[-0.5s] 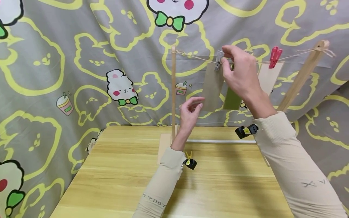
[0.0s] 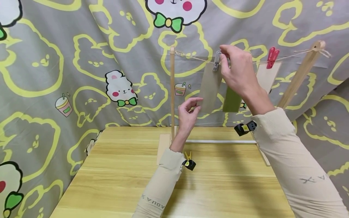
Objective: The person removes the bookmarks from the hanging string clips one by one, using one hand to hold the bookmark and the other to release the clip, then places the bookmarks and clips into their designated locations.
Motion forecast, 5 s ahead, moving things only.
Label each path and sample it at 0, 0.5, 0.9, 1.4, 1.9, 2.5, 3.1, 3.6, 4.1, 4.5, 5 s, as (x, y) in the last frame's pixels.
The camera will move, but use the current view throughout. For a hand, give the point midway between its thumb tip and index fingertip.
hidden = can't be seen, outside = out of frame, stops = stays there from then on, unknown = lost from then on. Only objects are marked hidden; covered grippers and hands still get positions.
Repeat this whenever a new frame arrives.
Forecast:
gray bookmark: (210, 88) (210, 89) (209, 89) (209, 89) (209, 90) (208, 92) (206, 92) (205, 94) (202, 96) (199, 101) (196, 105)
gray clothespin: (217, 61) (217, 61) (217, 61) (216, 62) (217, 61) (219, 55) (224, 50) (225, 57) (224, 65) (224, 71) (222, 80)
left hand: (202, 103) (200, 103) (200, 102) (200, 103) (199, 103) (198, 104) (196, 105) (195, 108) (193, 110) (190, 115) (187, 119)
right hand: (220, 49) (221, 47) (220, 48) (218, 50) (220, 49) (224, 42) (230, 38) (231, 46) (228, 57) (228, 63) (225, 75)

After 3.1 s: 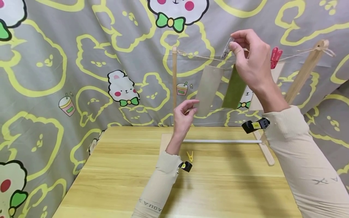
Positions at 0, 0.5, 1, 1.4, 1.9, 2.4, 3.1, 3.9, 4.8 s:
gray bookmark: (208, 91) (207, 94) (204, 95) (201, 101) (198, 104) (195, 109) (190, 115) (186, 119) (169, 119)
gray clothespin: (226, 49) (228, 56) (226, 65) (227, 71) (224, 79) (220, 91) (219, 105) (219, 118) (223, 123)
left hand: (198, 105) (197, 108) (195, 110) (192, 115) (189, 119) (187, 123) (181, 129) (178, 133) (165, 135)
right hand: (233, 38) (233, 46) (231, 57) (231, 63) (228, 74) (224, 87) (223, 102) (224, 116) (227, 121)

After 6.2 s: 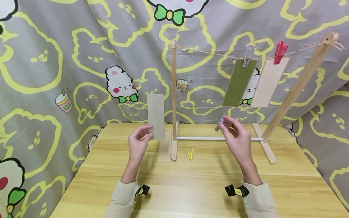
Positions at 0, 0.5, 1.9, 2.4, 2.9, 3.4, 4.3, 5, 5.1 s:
gray bookmark: (156, 116) (154, 118) (154, 121) (153, 126) (152, 132) (152, 137) (151, 143) stops
gray clothespin: (219, 124) (217, 127) (209, 139) (208, 142) (207, 144) (208, 145) (203, 150) (200, 154) (199, 154)
left hand: (152, 131) (149, 131) (149, 134) (148, 138) (146, 143) (146, 146) (145, 151) stops
right hand: (223, 122) (219, 125) (209, 135) (208, 137) (207, 139) (208, 140) (203, 145) (199, 148) (199, 149)

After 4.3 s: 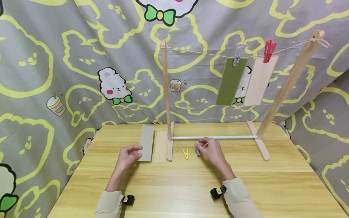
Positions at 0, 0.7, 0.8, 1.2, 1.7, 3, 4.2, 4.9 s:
gray bookmark: (146, 144) (144, 146) (144, 146) (144, 146) (144, 146) (141, 151) stops
gray clothespin: (198, 150) (194, 153) stops
left hand: (140, 152) (140, 154) (140, 154) (141, 154) (142, 153) (140, 151) (147, 144) (159, 134)
right hand: (197, 144) (194, 147) (194, 148) (193, 149) (194, 151) (197, 147) (201, 137) (206, 131)

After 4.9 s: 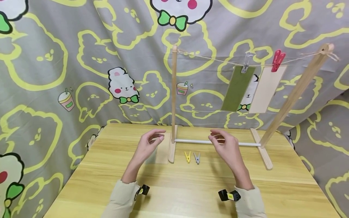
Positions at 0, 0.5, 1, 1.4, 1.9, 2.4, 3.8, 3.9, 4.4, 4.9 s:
left hand: (164, 135) (170, 131) (179, 128) (190, 124) (197, 117) (205, 115) (226, 108) (226, 107) (227, 104) (230, 106)
right hand: (211, 134) (215, 128) (222, 124) (232, 120) (239, 112) (248, 107) (264, 79) (264, 75) (261, 64) (254, 54)

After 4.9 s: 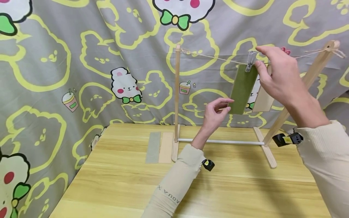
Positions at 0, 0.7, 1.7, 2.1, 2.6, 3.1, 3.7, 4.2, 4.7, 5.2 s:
green bookmark: (243, 88) (243, 90) (241, 91) (239, 91) (237, 91) (233, 91) (229, 94) (226, 98) (222, 101) (217, 106)
gray clothespin: (251, 61) (250, 61) (249, 63) (252, 59) (256, 50) (262, 44) (263, 52) (265, 65) (264, 80) (263, 92)
left hand: (233, 105) (232, 105) (229, 105) (227, 105) (224, 105) (221, 106) (217, 110) (215, 112) (210, 115) (206, 120)
right hand: (258, 52) (256, 48) (254, 51) (257, 49) (264, 37) (270, 32) (273, 42) (276, 58) (275, 74) (273, 86)

